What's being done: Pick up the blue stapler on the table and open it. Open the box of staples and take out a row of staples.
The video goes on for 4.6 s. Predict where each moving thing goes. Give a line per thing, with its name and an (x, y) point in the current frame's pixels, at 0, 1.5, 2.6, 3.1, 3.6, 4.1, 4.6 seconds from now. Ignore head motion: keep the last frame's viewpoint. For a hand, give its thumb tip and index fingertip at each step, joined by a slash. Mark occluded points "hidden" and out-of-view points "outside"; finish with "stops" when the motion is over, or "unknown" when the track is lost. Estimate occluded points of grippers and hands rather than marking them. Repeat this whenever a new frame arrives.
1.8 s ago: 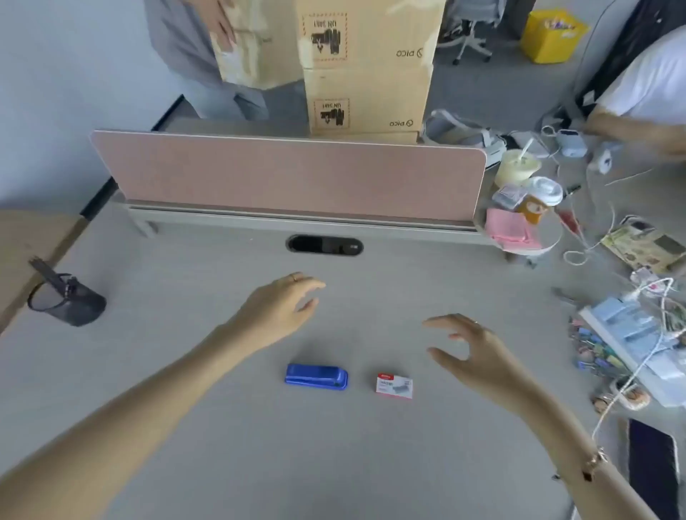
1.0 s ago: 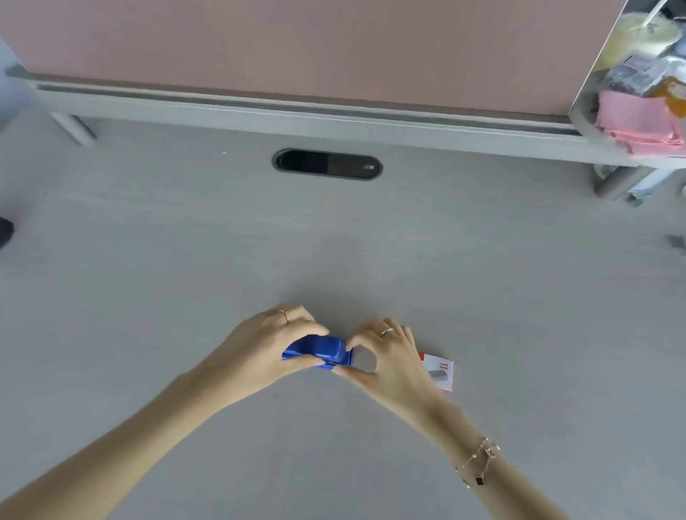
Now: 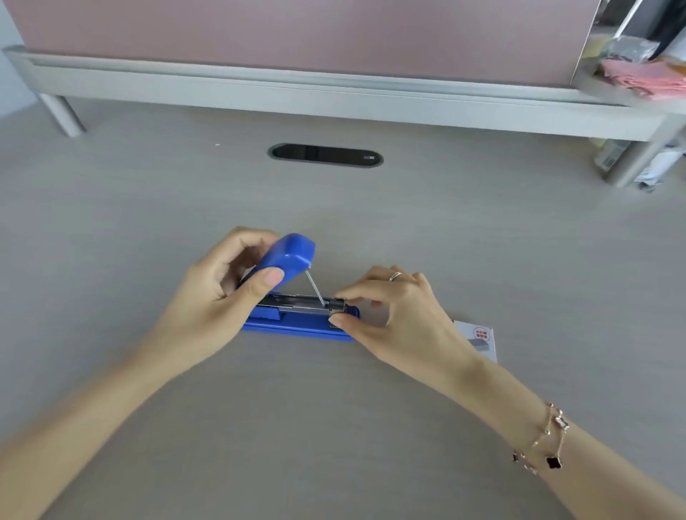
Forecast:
blue stapler: (295, 306) (247, 291) (263, 302) stops
red and white staple box: (477, 341) (477, 341) (476, 343) (491, 348) (498, 352) (507, 347) (521, 354)
left hand: (280, 269)/(292, 253) (169, 314)/(181, 280) (452, 357)/(444, 324) (455, 368)/(455, 323) (446, 361)/(441, 324) (443, 363)/(433, 321) (428, 335)/(436, 332)
right hand: (332, 311)/(328, 302) (329, 306)/(330, 298) (470, 363)/(481, 305) (475, 367)/(483, 326) (502, 375)/(505, 335) (512, 379)/(515, 339) (518, 379)/(519, 337)

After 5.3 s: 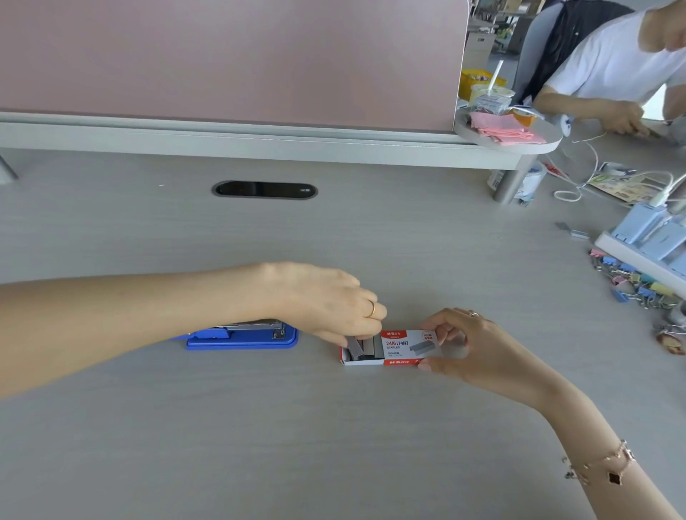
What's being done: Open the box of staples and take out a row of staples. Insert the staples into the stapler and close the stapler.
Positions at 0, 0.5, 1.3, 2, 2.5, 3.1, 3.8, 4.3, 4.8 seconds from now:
blue stapler: (220, 336) (220, 336) (220, 336) (161, 349) (163, 350) (170, 338) (145, 342) (164, 338) (199, 336)
red and white staple box: (392, 347) (391, 350) (355, 363) stops
row of metal staples: (355, 347) (351, 339) (250, 308) (263, 317) (266, 318) (266, 320) (266, 320) (266, 320) hidden
left hand: (345, 339)/(352, 323) (341, 334)/(349, 330) (244, 314)/(251, 311) (256, 324)/(263, 318) (259, 325)/(262, 315) (231, 330)/(246, 303) (107, 309)/(115, 280) (222, 296)/(227, 267) (248, 328)/(263, 305)
right hand: (418, 364)/(419, 332) (419, 364)/(419, 334) (332, 326)/(331, 308) (266, 324)/(262, 316) (273, 323)/(271, 316) (270, 332)/(273, 315) (269, 344)/(281, 317) (275, 344)/(280, 318) (275, 344)/(280, 316)

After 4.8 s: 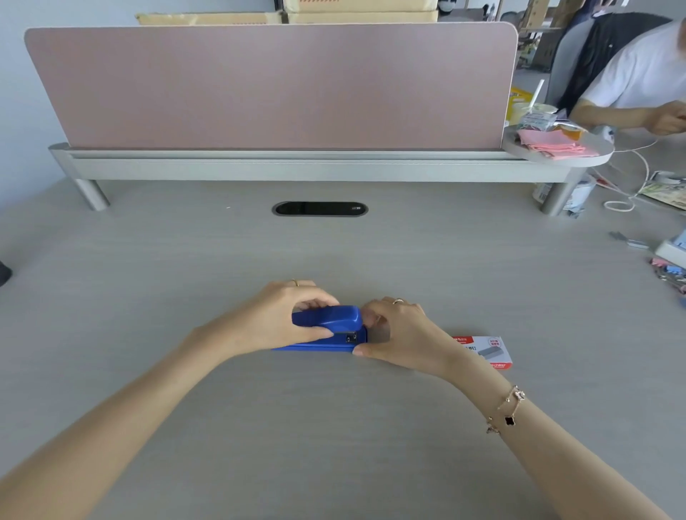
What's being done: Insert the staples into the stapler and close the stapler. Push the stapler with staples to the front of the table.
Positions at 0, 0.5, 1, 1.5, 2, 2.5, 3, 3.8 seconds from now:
blue stapler: (325, 328) (319, 332) (320, 332) (318, 331) (324, 326) (331, 257) (337, 215) (336, 212)
left hand: (329, 331)/(341, 310) (308, 332)/(322, 314) (311, 334)/(323, 315) (294, 350)/(307, 312) (301, 347)/(305, 322) (314, 270)/(316, 254) (321, 225)/(325, 212) (322, 220)/(320, 210)
right hand: (352, 347)/(353, 321) (347, 326)/(347, 314) (348, 322)/(349, 311) (350, 349)/(350, 310) (357, 342)/(352, 322) (360, 272)/(356, 258) (359, 228)/(359, 220) (358, 224)/(357, 215)

